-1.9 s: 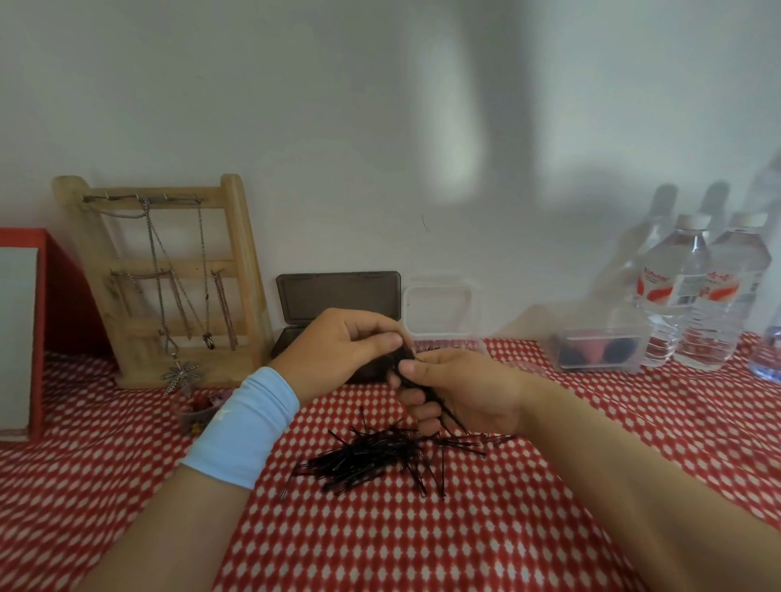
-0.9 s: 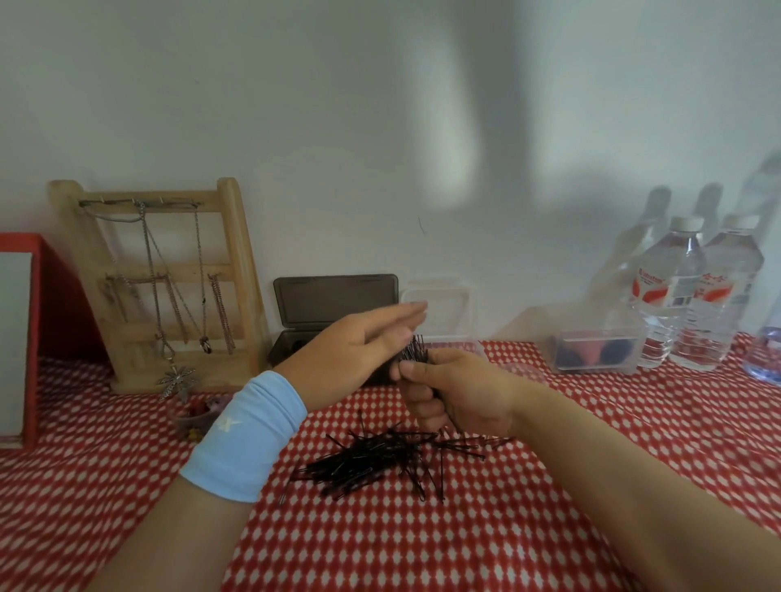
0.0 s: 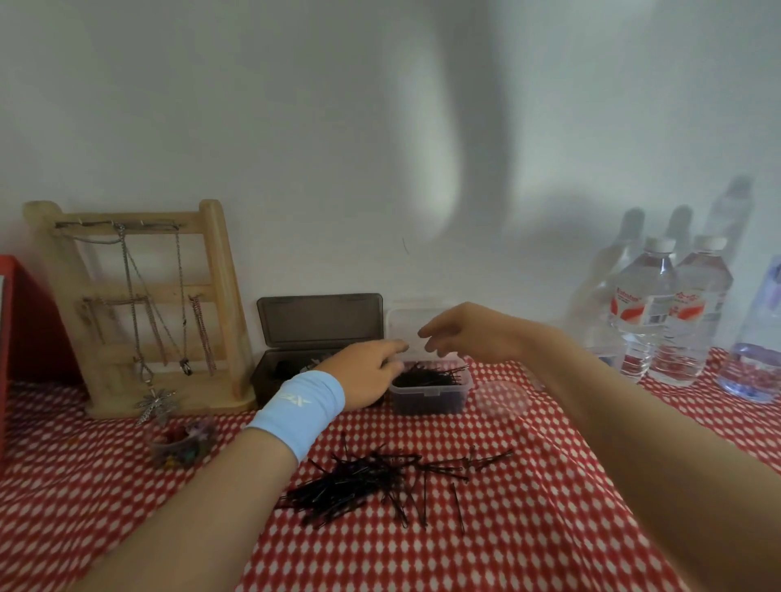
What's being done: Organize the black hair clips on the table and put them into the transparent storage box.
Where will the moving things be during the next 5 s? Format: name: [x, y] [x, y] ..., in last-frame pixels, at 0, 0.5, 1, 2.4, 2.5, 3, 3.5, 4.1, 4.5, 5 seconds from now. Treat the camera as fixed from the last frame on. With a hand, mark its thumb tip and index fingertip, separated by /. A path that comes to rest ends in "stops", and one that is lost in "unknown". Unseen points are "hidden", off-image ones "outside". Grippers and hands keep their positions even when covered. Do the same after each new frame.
left hand: [402, 358]/[407, 339] [437, 383]/[443, 345] [405, 347]/[407, 307] [439, 512]/[419, 422] [450, 536]/[417, 424] [423, 495]/[397, 423] [379, 512]/[354, 414] [386, 483]/[391, 431] [389, 481]/[399, 433] [366, 489]/[359, 461]
right hand: [442, 344]/[420, 332] [462, 368]/[457, 368] [447, 345]/[440, 348] [459, 438]/[440, 433] [498, 451]/[455, 436] [441, 453]/[425, 436] [422, 454]/[413, 441] [405, 456]/[388, 438] [414, 447]/[397, 447] [377, 482]/[371, 451]

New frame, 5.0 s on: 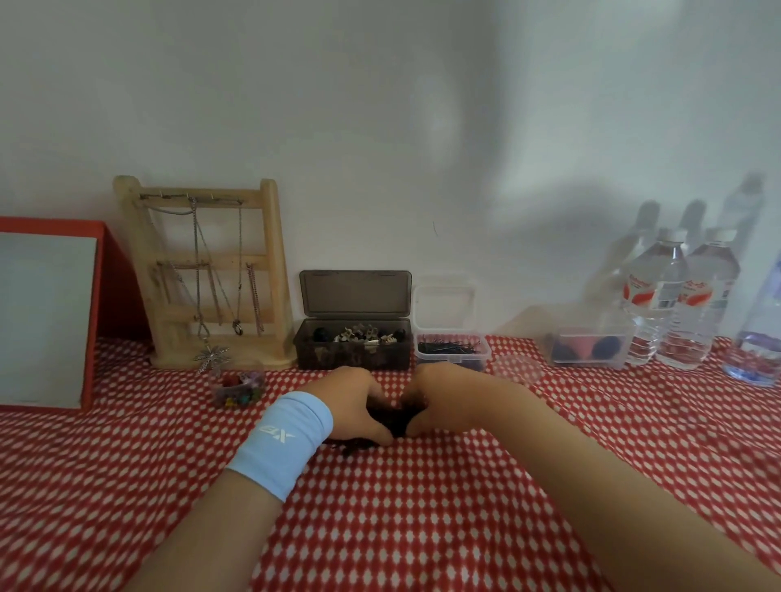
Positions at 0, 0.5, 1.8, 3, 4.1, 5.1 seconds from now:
bunch of black hair clips: [393, 417] [391, 417] [417, 367] [424, 358] [452, 310] [451, 345]
left hand: [396, 433]/[389, 414] [390, 432]/[386, 402] [400, 337]/[410, 311] [412, 334]/[427, 300] [407, 313]/[443, 340] [432, 340]/[434, 321]
right hand: [405, 429]/[398, 406] [406, 420]/[393, 401] [404, 371]/[399, 381] [414, 353]/[406, 355] [442, 304]/[434, 302] [449, 326]/[435, 308]

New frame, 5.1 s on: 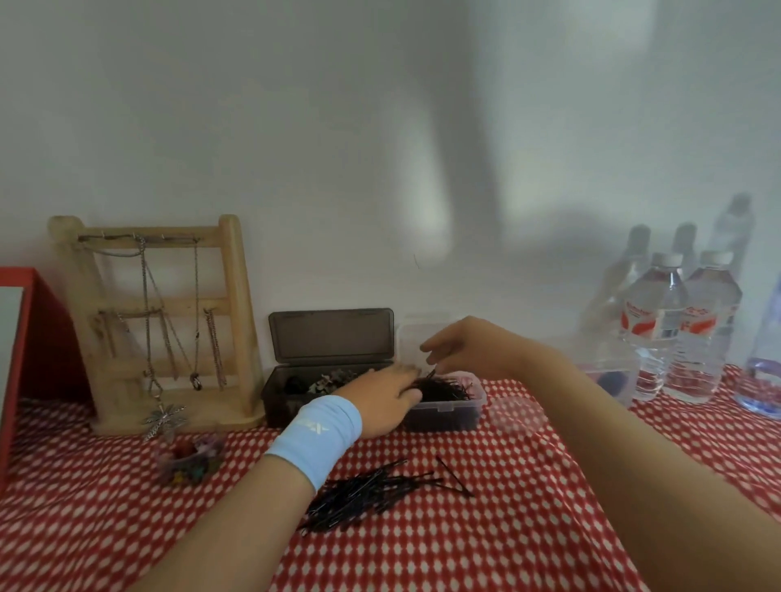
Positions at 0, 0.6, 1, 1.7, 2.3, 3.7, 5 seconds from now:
left hand: [420, 386]/[421, 363] [428, 387]/[434, 376] [431, 397]/[427, 372] [403, 355]/[417, 350] [437, 393]/[440, 370] [417, 363]/[428, 340] [304, 545]/[326, 452]
right hand: [438, 369]/[422, 348] [450, 357]/[431, 356] [427, 367]/[421, 368] [445, 370]/[430, 372] [439, 368]/[451, 371] [442, 368]/[438, 372] [394, 445]/[373, 431]

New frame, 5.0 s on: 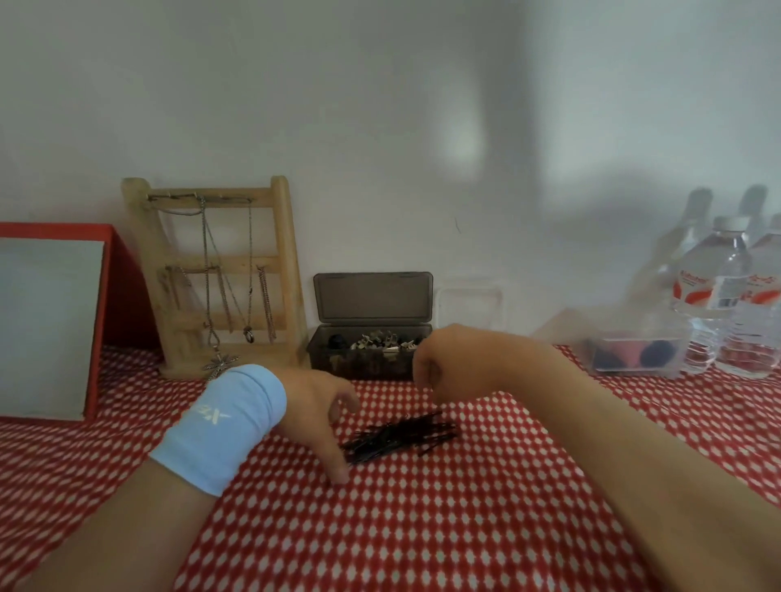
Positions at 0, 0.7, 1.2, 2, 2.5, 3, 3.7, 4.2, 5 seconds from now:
bunch of black hair clips: [397, 436] [388, 437] [385, 436] [399, 394] [394, 384] [398, 380] [401, 386] [424, 323] [406, 332]
left hand: [350, 476]/[367, 401] [374, 434]/[368, 411] [371, 429]/[367, 416] [370, 366]/[372, 357] [371, 349]/[372, 342] [373, 341]/[395, 314] [378, 350]/[399, 327] [408, 385]/[414, 383] [365, 334]/[407, 359]
right hand: [432, 397]/[411, 384] [396, 453]/[363, 427] [383, 453]/[368, 430] [385, 387]/[383, 399] [383, 378]/[374, 390] [380, 387]/[380, 379] [381, 378]/[380, 383] [413, 308]/[419, 300] [393, 321]/[391, 317]

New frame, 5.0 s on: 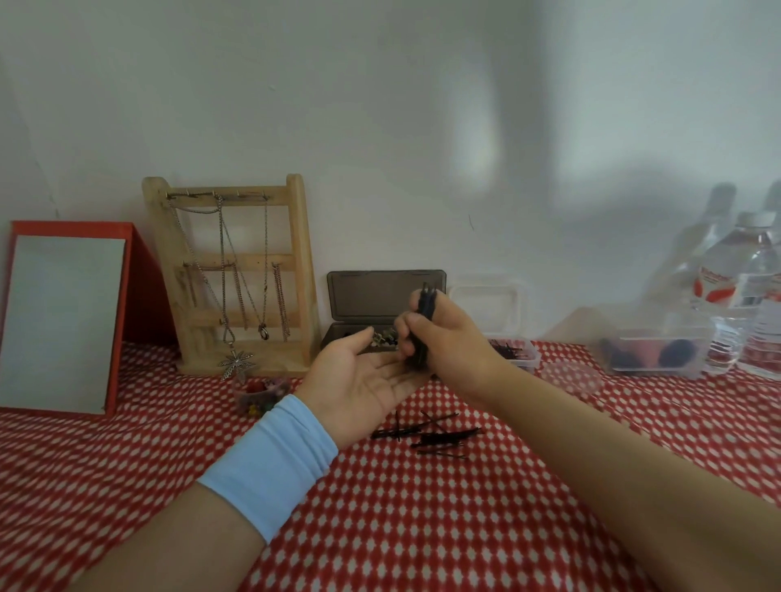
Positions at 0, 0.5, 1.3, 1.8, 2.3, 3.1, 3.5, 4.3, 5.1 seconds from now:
bunch of black hair clips: [422, 327] [422, 330] [489, 306] [491, 342] [498, 345] [498, 345] hidden hidden hidden
bunch of black hair clips: [430, 436] [430, 436] [430, 436] [430, 436] [430, 436] [430, 436] [430, 436] [413, 428] [414, 426]
left hand: [381, 330]/[422, 355] [380, 332]/[426, 359] [442, 265]/[469, 264] [458, 319]/[471, 305] [483, 348]/[490, 334] [468, 332]/[480, 321] [424, 460]/[414, 395] [395, 429]/[413, 409] [401, 433]/[408, 416]
right hand: [408, 317]/[407, 313] [409, 320]/[404, 315] [489, 315]/[474, 322] [485, 340]/[468, 312] [513, 336]/[496, 331] [492, 334]/[482, 334] [445, 444]/[433, 403] [436, 436]/[433, 417] [426, 431]/[414, 413]

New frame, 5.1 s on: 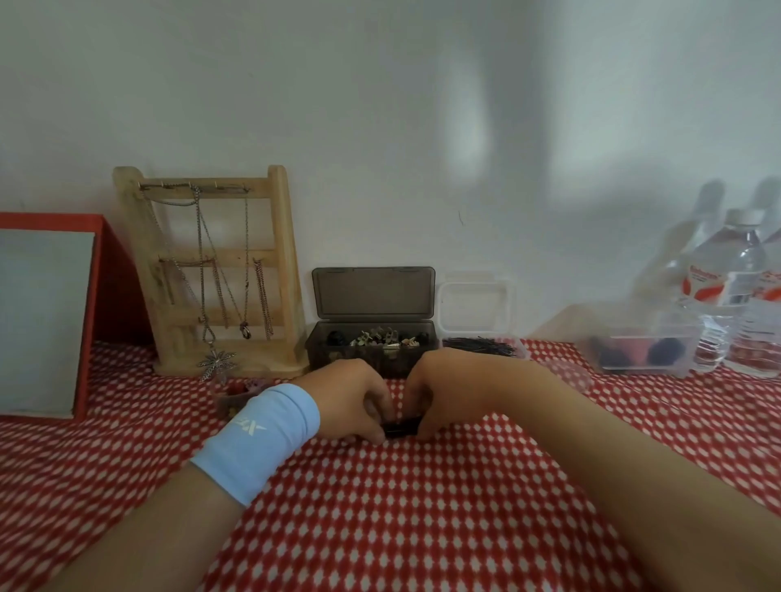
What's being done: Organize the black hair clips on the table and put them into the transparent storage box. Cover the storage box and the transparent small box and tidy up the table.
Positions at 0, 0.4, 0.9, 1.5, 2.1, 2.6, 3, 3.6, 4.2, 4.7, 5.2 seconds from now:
bunch of black hair clips: [400, 428] [405, 422] [406, 417] [474, 311] [501, 342] [501, 342] [501, 342] hidden hidden hidden hidden
small clear hinged box: [483, 348] [483, 348] [483, 348] [483, 348] [483, 348] [483, 348] [483, 348] [492, 353] [486, 364] [474, 367] [474, 367]
left hand: [387, 435]/[395, 418] [402, 429]/[404, 420] [401, 418]/[404, 420] [463, 315]/[468, 314] [483, 344]/[487, 333] [486, 356]/[480, 326] [434, 309]/[444, 286] [463, 312]/[473, 309] [481, 364]/[482, 352] [446, 333]/[454, 319] [356, 302]/[350, 260]
right hand: [413, 433]/[400, 414] [408, 428]/[400, 414] [406, 429]/[409, 414] [475, 316]/[469, 316] [498, 322]/[484, 320] [502, 323]/[486, 325] [512, 303]/[504, 287] [524, 327]/[490, 339] [480, 369]/[476, 344] [470, 345]/[472, 331] [422, 307]/[401, 262]

